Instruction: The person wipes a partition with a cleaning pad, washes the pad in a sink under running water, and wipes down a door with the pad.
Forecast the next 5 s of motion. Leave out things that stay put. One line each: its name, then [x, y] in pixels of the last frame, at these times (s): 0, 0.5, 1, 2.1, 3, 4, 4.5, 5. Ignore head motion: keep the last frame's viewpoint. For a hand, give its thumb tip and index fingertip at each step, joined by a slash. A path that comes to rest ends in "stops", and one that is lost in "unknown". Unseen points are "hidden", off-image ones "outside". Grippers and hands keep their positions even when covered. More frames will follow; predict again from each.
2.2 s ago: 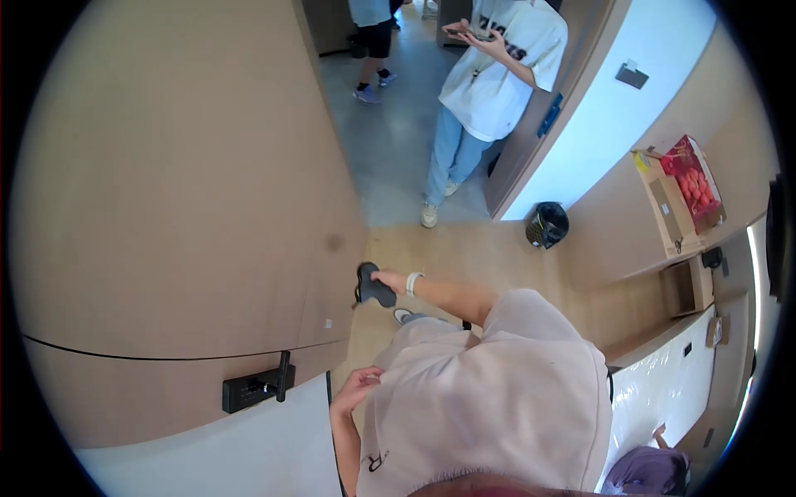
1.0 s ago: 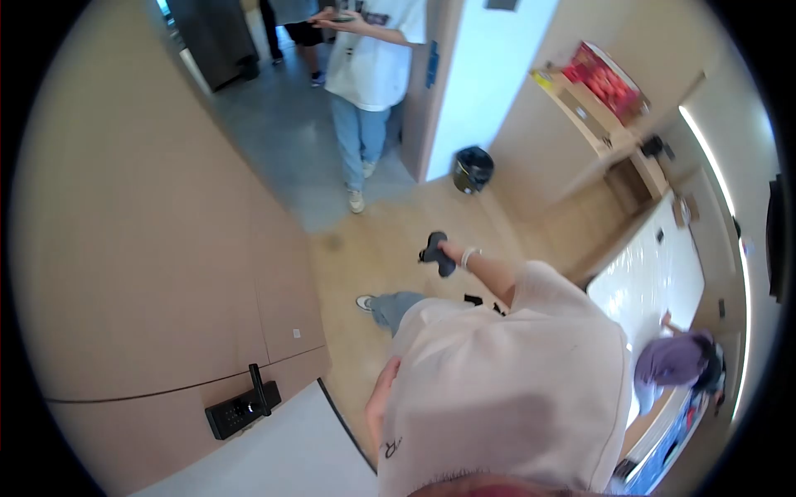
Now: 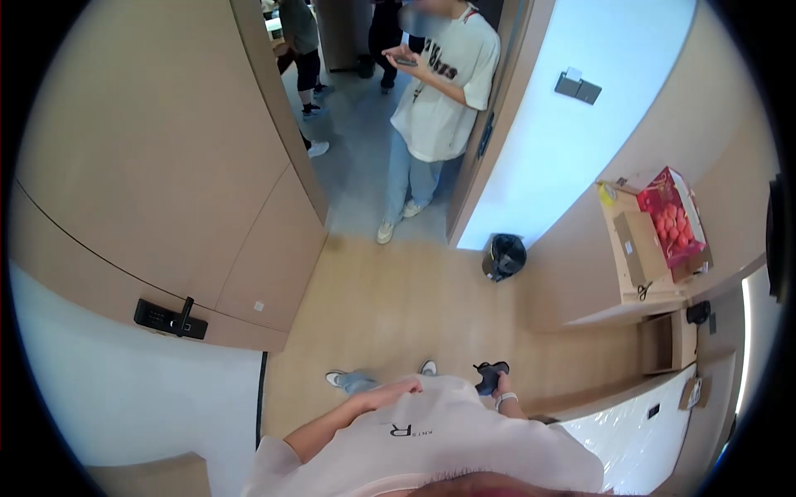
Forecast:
dark gray and yellow cleaning pad: [490, 376] [504, 385] [486, 382] [458, 375] hidden [447, 326] [387, 288] [316, 167]
left hand: [414, 394]/[412, 397] [446, 388]/[444, 386] [427, 377]/[421, 375] [347, 359]/[341, 358] [411, 315]/[408, 315] [359, 305]/[368, 308] [311, 308]/[319, 307] [266, 277]/[269, 280]
right hand: [497, 370]/[490, 370] [507, 374]/[500, 376] [493, 374]/[486, 376] [463, 365]/[465, 365] [483, 368]/[484, 375] [441, 314]/[449, 321] [386, 274]/[397, 276] [325, 155]/[314, 154]

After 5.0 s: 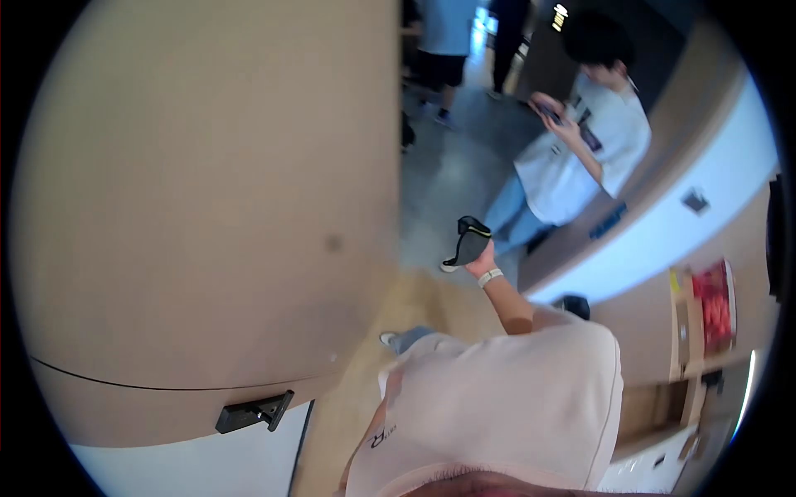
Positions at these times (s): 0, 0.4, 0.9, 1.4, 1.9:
dark gray and yellow cleaning pad: [470, 241] outside [242, 189] hidden hidden
left hand: [412, 376]/[411, 376] [377, 346]/[371, 352] [373, 375]/[373, 375] [345, 396]/[338, 392] [313, 377]/[285, 358]
right hand: [482, 228]/[471, 226] outside [236, 178]/[214, 169] unknown

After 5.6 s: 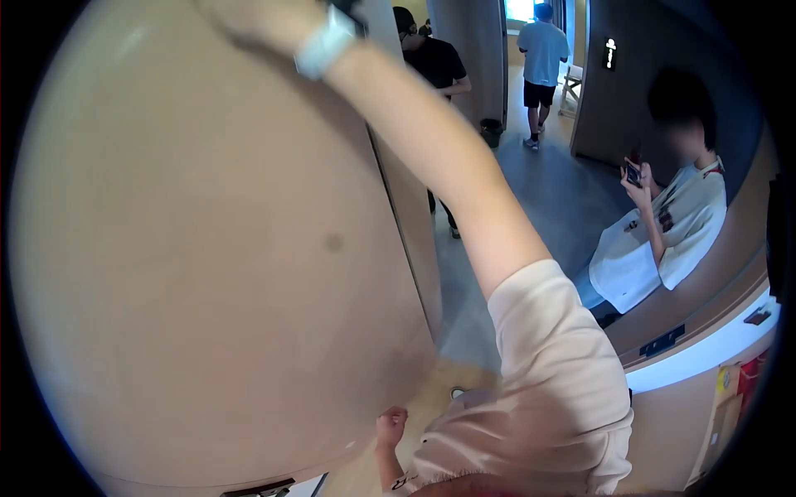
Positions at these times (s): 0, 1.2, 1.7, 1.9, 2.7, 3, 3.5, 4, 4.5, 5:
dark gray and yellow cleaning pad: [333, 12] [284, 467] hidden outside hidden hidden [289, 470] [275, 415] hidden hidden
left hand: [401, 413]/[403, 412] [336, 462]/[311, 462] outside outside outside outside outside outside outside outside/[325, 496]
right hand: outside [294, 477]/[259, 492] unknown

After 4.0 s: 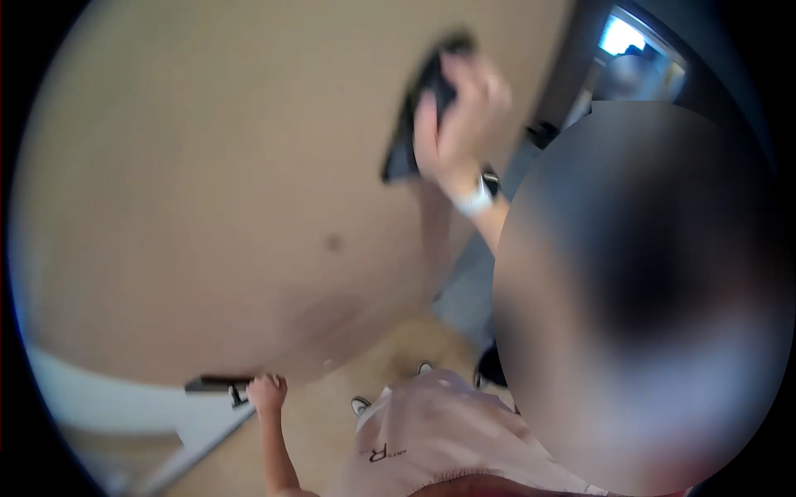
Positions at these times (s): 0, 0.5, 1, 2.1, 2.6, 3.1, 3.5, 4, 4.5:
dark gray and yellow cleaning pad: [425, 109] hidden hidden [302, 247] [439, 256] [464, 205] [337, 279] [208, 344] [305, 331]
right hand: [422, 100]/[445, 59] [342, 127]/[361, 86] [244, 378]/[219, 376] [311, 259]/[287, 245] [448, 248]/[459, 241] [472, 197]/[484, 190] [321, 305]/[318, 285] [213, 353]/[188, 348] [307, 337]/[292, 342]

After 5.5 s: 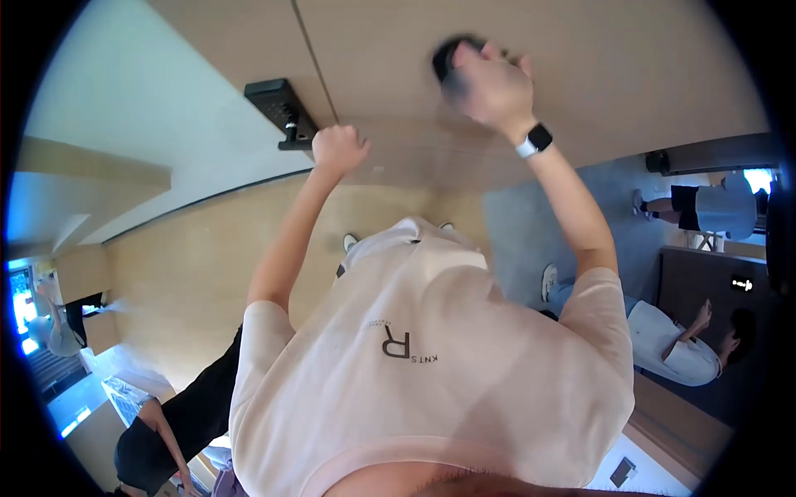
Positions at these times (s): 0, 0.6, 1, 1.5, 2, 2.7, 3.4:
dark gray and yellow cleaning pad: [473, 68] [382, 139] [375, 138] [577, 76] [486, 152] [518, 153] [584, 147]
left hand: [362, 143]/[348, 148] [285, 204]/[283, 214] [322, 312]/[323, 315] [393, 241]/[398, 242] [420, 242]/[416, 242] [405, 262]/[399, 264] [411, 245]/[408, 248]
right hand: [470, 85]/[457, 55] [364, 154]/[348, 148] [353, 150]/[343, 142] [553, 90]/[565, 70] [475, 159]/[462, 149] [512, 155]/[500, 147] [576, 148]/[582, 141]

